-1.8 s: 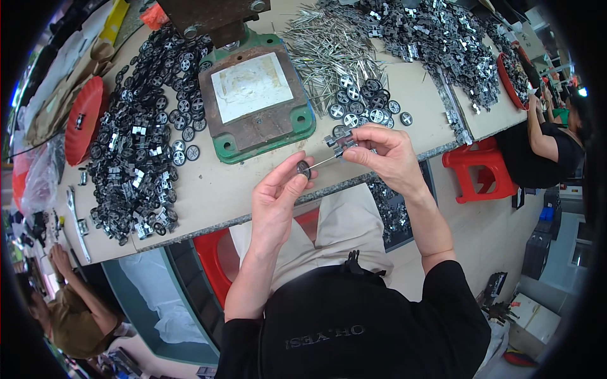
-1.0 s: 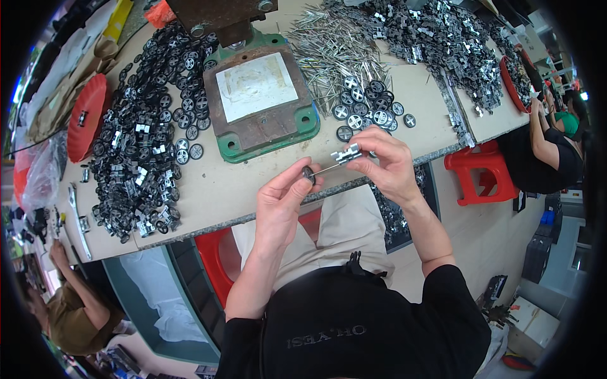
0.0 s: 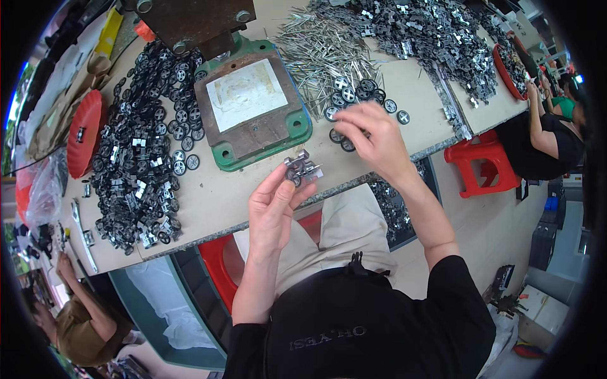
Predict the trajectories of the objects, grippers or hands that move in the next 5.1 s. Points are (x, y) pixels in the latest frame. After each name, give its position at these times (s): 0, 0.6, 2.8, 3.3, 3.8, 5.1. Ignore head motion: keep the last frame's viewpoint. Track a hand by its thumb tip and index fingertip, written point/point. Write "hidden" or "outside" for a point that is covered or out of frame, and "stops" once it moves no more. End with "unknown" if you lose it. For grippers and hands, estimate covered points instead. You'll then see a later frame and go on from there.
black toy wheel with silver spokes: (294, 178) (294, 175) (247, 88) (232, 93) hidden hidden
black and silver toy chassis: (303, 168) (304, 165) (234, 81) (221, 85) hidden hidden
black toy wheel with silver spokes: (332, 114) (327, 153) (242, 71) (226, 76) hidden hidden
black toy wheel with silver spokes: (193, 162) (193, 162) (193, 162) (193, 162) (193, 162) (291, 170)
left hand: (288, 185)/(288, 162) (288, 181)/(289, 160) (229, 94)/(220, 86) (213, 94)/(206, 85) (158, 167)/(151, 155) (281, 168)/(291, 153)
right hand: (337, 140)/(335, 126) (334, 160)/(318, 143) unknown

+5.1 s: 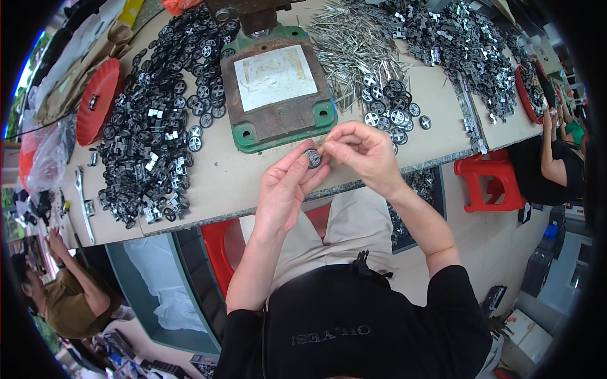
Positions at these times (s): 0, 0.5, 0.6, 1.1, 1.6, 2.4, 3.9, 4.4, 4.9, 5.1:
black toy wheel with silver spokes: (312, 158) (313, 158) (318, 157) (322, 161) (323, 163) (283, 174) (311, 178) (302, 177) (306, 177) (310, 175)
thin metal axle: (322, 147) (321, 150) (321, 150) (321, 153) (323, 156) (296, 167) (324, 172) (321, 173) (324, 170) (327, 167)
black and silver toy chassis: hidden hidden hidden (421, 52) (431, 76) (334, 152) (327, 163) (308, 168) (315, 167) (320, 165)
black toy wheel with silver spokes: (363, 130) (363, 130) (363, 130) (363, 130) (363, 130) (363, 130) (363, 130) (363, 130) (350, 139) (342, 158)
left hand: (302, 155)/(311, 142) (305, 158)/(313, 142) (311, 160)/(318, 142) (310, 163)/(319, 144) (311, 165)/(320, 146) (279, 181)/(278, 158) (312, 187)/(303, 164) (293, 180)/(299, 158) (299, 180)/(308, 160) (302, 177)/(311, 159)
right hand: (333, 141)/(329, 137) (327, 156)/(326, 149) (331, 158)/(330, 152) (419, 58)/(422, 44) (429, 80)/(432, 69) (346, 167)/(340, 150) (330, 176)/(328, 159) (348, 171)/(345, 149) (355, 141)/(348, 122) (350, 160)/(336, 145)

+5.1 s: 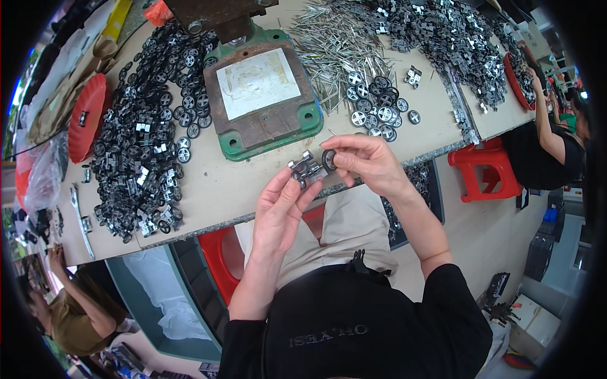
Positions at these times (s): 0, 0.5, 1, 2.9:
black toy wheel with silver spokes: (299, 180) (296, 180) (297, 180) (244, 86)
black and silver toy chassis: (308, 169) (304, 169) (306, 169) (231, 82)
black toy wheel with silver spokes: (329, 160) (329, 156) (328, 160) (239, 71)
left hand: (291, 182)/(299, 163) (289, 184)/(293, 166) (296, 185)/(294, 164) (250, 76)/(242, 66)

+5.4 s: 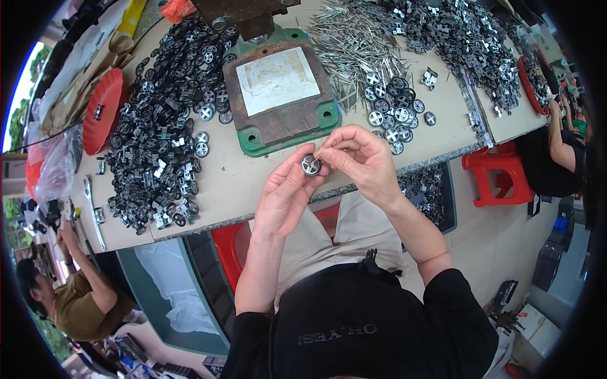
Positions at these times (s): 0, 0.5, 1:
black and silver toy chassis: (430, 79) (430, 79) (422, 53)
right hand: (328, 152)/(326, 144) (333, 165)/(332, 157) (412, 58)/(412, 48)

